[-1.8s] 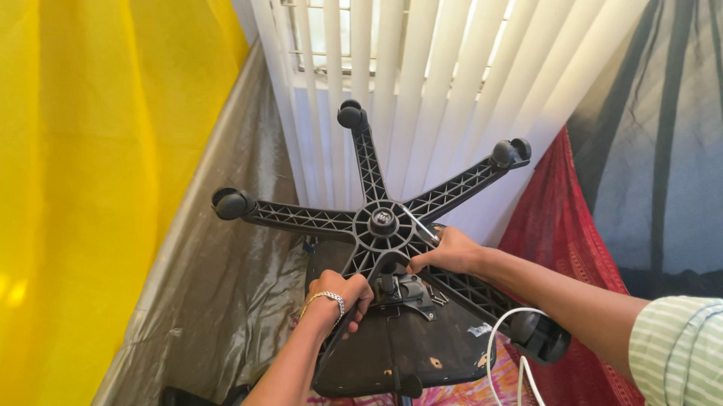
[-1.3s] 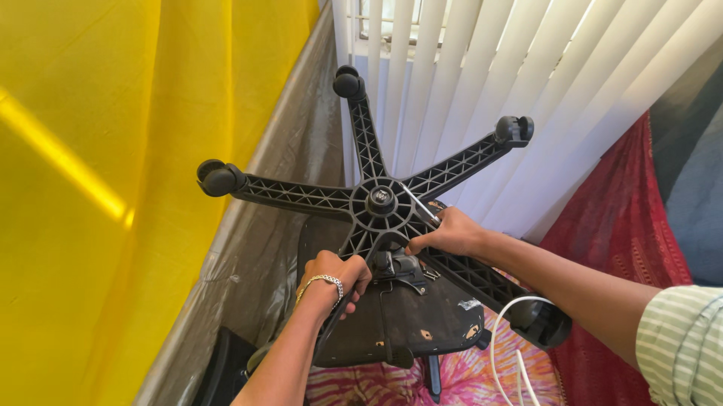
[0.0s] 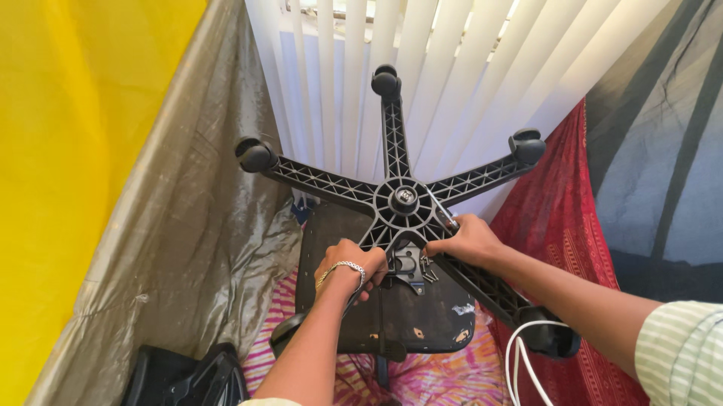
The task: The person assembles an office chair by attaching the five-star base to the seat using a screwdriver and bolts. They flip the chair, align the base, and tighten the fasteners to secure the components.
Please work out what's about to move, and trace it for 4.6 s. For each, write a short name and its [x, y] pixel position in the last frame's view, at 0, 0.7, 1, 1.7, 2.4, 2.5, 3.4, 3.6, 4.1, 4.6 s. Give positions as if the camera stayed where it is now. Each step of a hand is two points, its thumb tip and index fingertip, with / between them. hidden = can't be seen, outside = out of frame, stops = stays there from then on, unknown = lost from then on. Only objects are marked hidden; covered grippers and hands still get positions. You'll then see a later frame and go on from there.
black office chair seat with five-star wheeled base: [403, 209] [410, 231] [416, 234] [412, 227] [396, 209] [399, 205] [390, 199] [379, 200] [397, 214] [399, 225]
black-handled screwdriver: [445, 217] [442, 242] [393, 266] [369, 280] [375, 277] [370, 277] [448, 221] [463, 198] [465, 201] [458, 226]
left hand: [373, 273]/[368, 282] [391, 327]/[358, 275] [418, 338]/[381, 297] [401, 324]/[413, 348] [403, 330]/[388, 355] [369, 315]/[372, 334] [429, 220]/[384, 235] [421, 236]/[375, 234] [412, 252]/[383, 261] [410, 275]/[376, 280]
right hand: [428, 250]/[436, 244] [435, 261]/[455, 239] [393, 277]/[387, 260] [379, 287]/[383, 282] [401, 299]/[401, 292] [392, 317]/[389, 308] [448, 236]/[457, 226] [468, 217]/[471, 202] [481, 216]/[474, 202] [488, 229]/[480, 225]

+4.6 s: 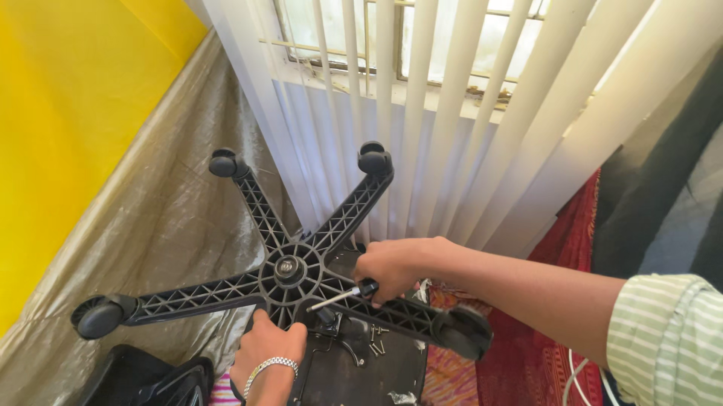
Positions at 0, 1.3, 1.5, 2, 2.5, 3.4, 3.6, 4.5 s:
black office chair seat with five-star wheeled base: [291, 276] [346, 287] [341, 276] [341, 276] [346, 265] [352, 258] [350, 262] [339, 277]
black-handled screwdriver: [350, 293] [344, 259] [354, 255] [357, 255] [362, 252] [346, 242] [346, 243] [334, 253]
left hand: [294, 331]/[265, 325] [393, 286]/[347, 329] [396, 290]/[359, 317] [397, 285]/[348, 324] [400, 275]/[363, 310] [395, 261]/[394, 306] [393, 266]/[392, 313] [382, 284]/[378, 334]
right hand: [381, 306]/[381, 297] [379, 262]/[337, 252] [384, 260]/[337, 247] [383, 257]/[340, 247] [386, 245]/[343, 239] [387, 237]/[337, 236] [385, 239]/[341, 236] [377, 254]/[332, 246]

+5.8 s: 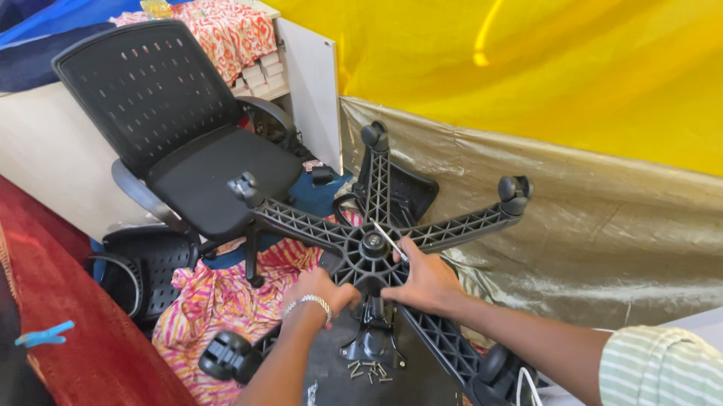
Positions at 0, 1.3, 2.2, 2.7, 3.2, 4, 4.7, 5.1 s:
black office chair seat with five-star wheeled base: [374, 254] [389, 232] [393, 235] [406, 251] [402, 253] [389, 202] [387, 210] [390, 203]
black-handled screwdriver: [398, 250] [386, 293] [394, 287] [397, 286] [398, 285] [398, 228] [394, 212] [387, 216]
left hand: [355, 298]/[335, 301] [366, 315]/[328, 281] [356, 319]/[333, 311] [352, 319]/[334, 313] [356, 317]/[337, 310] [361, 261]/[340, 250] [364, 250]/[337, 225] [352, 249]/[349, 229]
right hand: [386, 293]/[402, 260] [405, 321]/[410, 278] [406, 316]/[415, 274] [404, 313]/[417, 278] [405, 312]/[418, 278] [404, 255]/[414, 224] [394, 228]/[402, 211] [390, 231]/[393, 214]

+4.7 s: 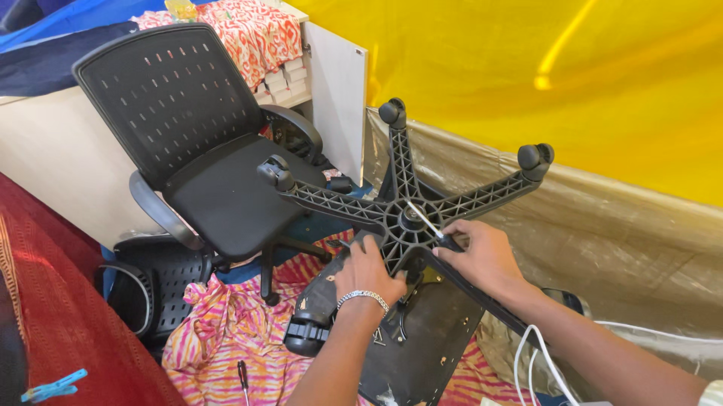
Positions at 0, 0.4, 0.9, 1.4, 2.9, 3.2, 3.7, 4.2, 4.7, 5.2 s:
black office chair seat with five-star wheeled base: [410, 226] [414, 219] [416, 208] [408, 215] stops
black-handled screwdriver: [436, 232] [431, 238] [408, 307] [418, 281] [398, 294] [402, 309] [410, 310] [406, 300] [404, 299] [398, 305]
left hand: [399, 272]/[370, 243] [386, 271]/[384, 249] [377, 293]/[395, 256] [376, 317]/[381, 303] [383, 340]/[384, 341] [378, 342]/[383, 336] [392, 325]/[395, 314] [393, 323]/[393, 320] [401, 327]/[399, 321] [396, 323]/[393, 319]
right hand: [436, 251]/[445, 232] [436, 255]/[438, 235] [410, 322]/[409, 290] [421, 268]/[437, 247] [388, 304]/[398, 261] [398, 314]/[406, 283] [407, 312]/[413, 291] [401, 304]/[406, 278] [401, 306]/[399, 280] [393, 308]/[397, 284]

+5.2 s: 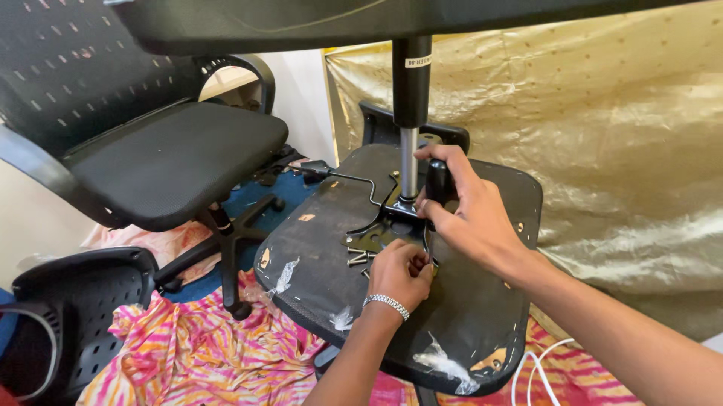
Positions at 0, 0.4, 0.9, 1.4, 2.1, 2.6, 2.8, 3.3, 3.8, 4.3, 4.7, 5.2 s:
black-handled screwdriver: [435, 194] [429, 197] [438, 194] [448, 195] [443, 209] [431, 210] [434, 203] [429, 213] [422, 201] [442, 205] [429, 204] [425, 208]
right hand: [427, 204]/[424, 154] [413, 192]/[414, 146] [423, 187]/[454, 152] [443, 178]/[457, 156] [428, 171]/[428, 179] [416, 188]/[418, 218] [418, 151]/[424, 168] [394, 163]/[413, 196] [416, 196]/[403, 161] [442, 160]/[447, 204] [419, 146]/[420, 174] [406, 160]/[415, 190]

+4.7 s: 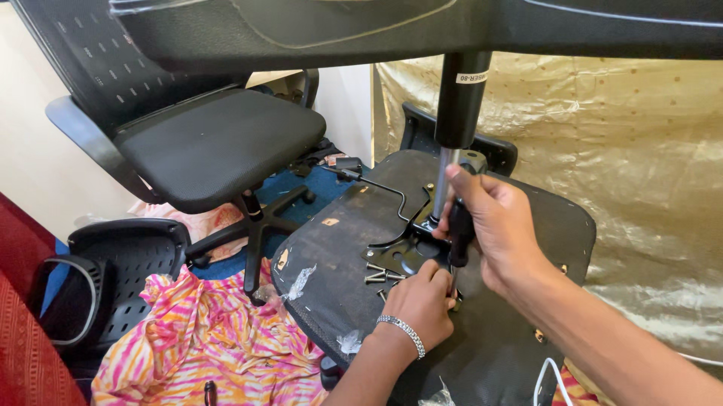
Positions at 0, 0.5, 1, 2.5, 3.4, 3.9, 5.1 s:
black-handled screwdriver: [459, 235] [454, 240] [468, 239] [460, 231] [465, 238] [478, 236] [451, 226]
right hand: [456, 170]/[454, 200] [439, 184]/[445, 218] [455, 182]/[465, 217] [444, 217]/[441, 193] [444, 227]/[451, 206] [481, 211]/[481, 212] [416, 174]/[429, 190]

